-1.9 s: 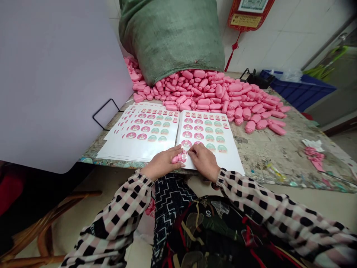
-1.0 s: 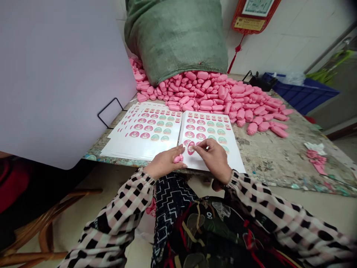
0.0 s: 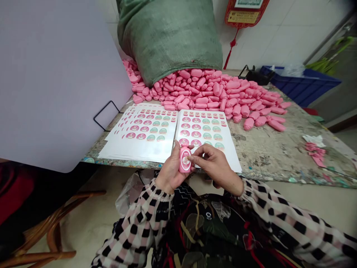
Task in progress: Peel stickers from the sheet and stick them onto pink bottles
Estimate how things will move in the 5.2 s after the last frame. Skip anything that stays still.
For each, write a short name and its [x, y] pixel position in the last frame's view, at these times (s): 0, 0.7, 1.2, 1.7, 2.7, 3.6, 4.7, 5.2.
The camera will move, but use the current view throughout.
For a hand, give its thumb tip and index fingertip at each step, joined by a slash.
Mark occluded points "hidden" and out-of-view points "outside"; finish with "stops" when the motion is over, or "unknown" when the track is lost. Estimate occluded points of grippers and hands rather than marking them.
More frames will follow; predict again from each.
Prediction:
pink plastic bottle: [185, 160] [186, 162] [190, 177] hidden hidden hidden hidden hidden
oval pink sticker: [185, 160] [188, 160] [192, 174] hidden hidden hidden hidden hidden
partly used sticker sheet: [204, 138] [204, 138] [204, 138] [204, 138] [200, 135] [190, 135] hidden [147, 129]
small thin metal blade: hidden hidden hidden hidden [194, 161] [199, 159] [230, 152] hidden
left hand: [178, 142]/[193, 147] [195, 162]/[195, 151] [197, 181]/[197, 171] [143, 193]/[141, 186] [171, 158]/[168, 165] [170, 155]/[164, 155] unknown
right hand: [191, 157]/[195, 159] [193, 160]/[195, 161] [189, 165]/[191, 157] [218, 157]/[218, 149] [198, 161]/[197, 161] [197, 162]/[198, 161] [228, 154]/[228, 156] [247, 120]/[250, 119]

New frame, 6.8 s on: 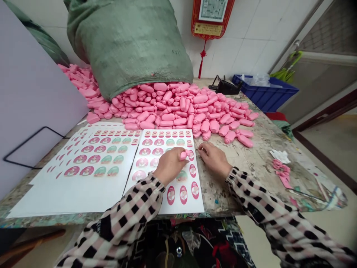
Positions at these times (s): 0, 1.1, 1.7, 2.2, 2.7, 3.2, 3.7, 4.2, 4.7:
pink plastic bottle: [183, 156] [186, 155] [186, 156] [186, 156] [186, 156] [186, 156] [185, 158] [177, 162] [181, 167]
oval pink sticker: [191, 155] [191, 155] [191, 155] [191, 155] [191, 155] [191, 155] [191, 154] [193, 154] [184, 164]
left hand: [186, 161]/[186, 159] [192, 164]/[190, 152] [192, 164]/[190, 152] [192, 163]/[189, 153] [192, 164]/[189, 151] [193, 163]/[189, 149] [194, 168]/[189, 151] [173, 144]/[186, 150] [181, 148]/[191, 155]
right hand: [201, 151]/[199, 150] [198, 154]/[197, 155] [199, 159]/[197, 159] [198, 152]/[197, 154] [198, 152]/[197, 153] [195, 152]/[198, 154] [195, 151]/[198, 155] [200, 155]/[202, 155] [190, 164]/[192, 165]

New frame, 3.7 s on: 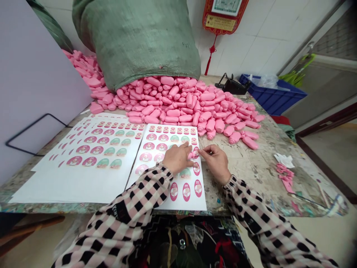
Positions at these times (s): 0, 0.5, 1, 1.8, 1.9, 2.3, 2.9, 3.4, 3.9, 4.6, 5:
pink plastic bottle: [190, 156] [185, 157] [188, 163] [189, 167] [190, 168] [168, 193] hidden hidden hidden hidden hidden
oval pink sticker: [196, 152] [200, 152] [190, 163] [190, 167] [191, 169] [165, 199] hidden hidden hidden hidden hidden
pink plastic bottle: hidden hidden hidden hidden [214, 135] [214, 135] [214, 136] [194, 234] [192, 175] stops
small thin metal blade: hidden hidden hidden hidden [207, 154] hidden hidden hidden [203, 164] stops
left hand: [198, 166]/[193, 148] [181, 140]/[193, 148] [188, 145]/[197, 153] [198, 163]/[193, 162] [194, 158]/[194, 165] [174, 185]/[176, 181] [74, 227]/[67, 224] [199, 241]/[200, 217] [194, 178]/[193, 171] stops
right hand: [200, 149]/[202, 153] [207, 154]/[208, 154] [197, 162]/[199, 163] [205, 162]/[205, 162] [207, 159]/[208, 156] [205, 146]/[208, 145] [214, 138]/[219, 137] [201, 215]/[200, 212] [205, 164]/[204, 165] [205, 164]/[204, 164] [204, 167]/[203, 167]

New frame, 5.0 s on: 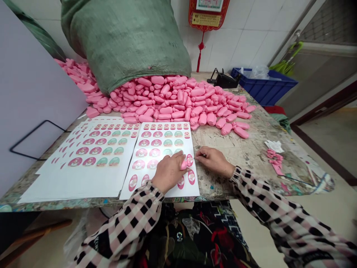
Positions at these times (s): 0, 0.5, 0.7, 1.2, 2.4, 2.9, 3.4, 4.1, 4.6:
pink plastic bottle: [184, 164] [184, 164] [184, 165] [184, 164] [184, 165] [190, 180] [192, 180] [191, 180] [175, 169]
small thin metal blade: [196, 156] [195, 162] [196, 163] [195, 164] [196, 156] hidden hidden hidden hidden
left hand: [188, 170]/[186, 161] [188, 169]/[187, 161] [188, 169]/[187, 161] [188, 169]/[187, 160] [189, 170]/[186, 162] [195, 184]/[194, 168] [196, 189]/[197, 168] [197, 188]/[197, 169] [172, 152]/[186, 161]
right hand: [197, 158]/[196, 159] [198, 162]/[197, 164] [197, 164]/[196, 165] [197, 165]/[196, 166] [196, 156]/[197, 158] [194, 158]/[197, 159] [194, 158]/[197, 159] [193, 155]/[197, 155] [199, 157]/[203, 158]

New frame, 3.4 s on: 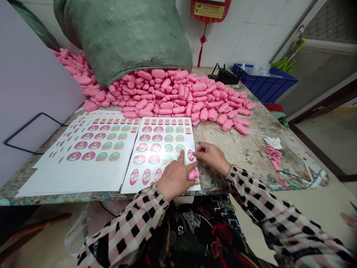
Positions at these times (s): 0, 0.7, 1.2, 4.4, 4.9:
pink plastic bottle: [193, 174] [193, 175] [178, 162] hidden hidden
left hand: [197, 183]/[197, 163] [198, 182]/[198, 164] [174, 147]/[187, 156] unknown
right hand: [195, 153]/[198, 155] [194, 150]/[198, 151] [202, 152]/[206, 152] unknown

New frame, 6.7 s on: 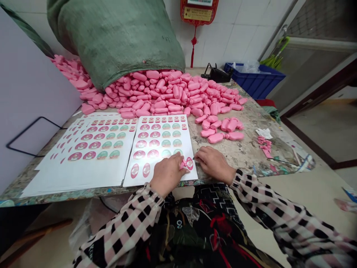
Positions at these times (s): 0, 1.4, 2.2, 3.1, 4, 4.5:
small thin metal blade: [195, 159] [195, 162] [195, 158] [196, 167] hidden hidden
right hand: [197, 158]/[196, 160] [198, 162]/[195, 164] [195, 159]/[196, 161] [198, 167]/[198, 169] [193, 161]/[198, 163] [193, 161]/[198, 164]

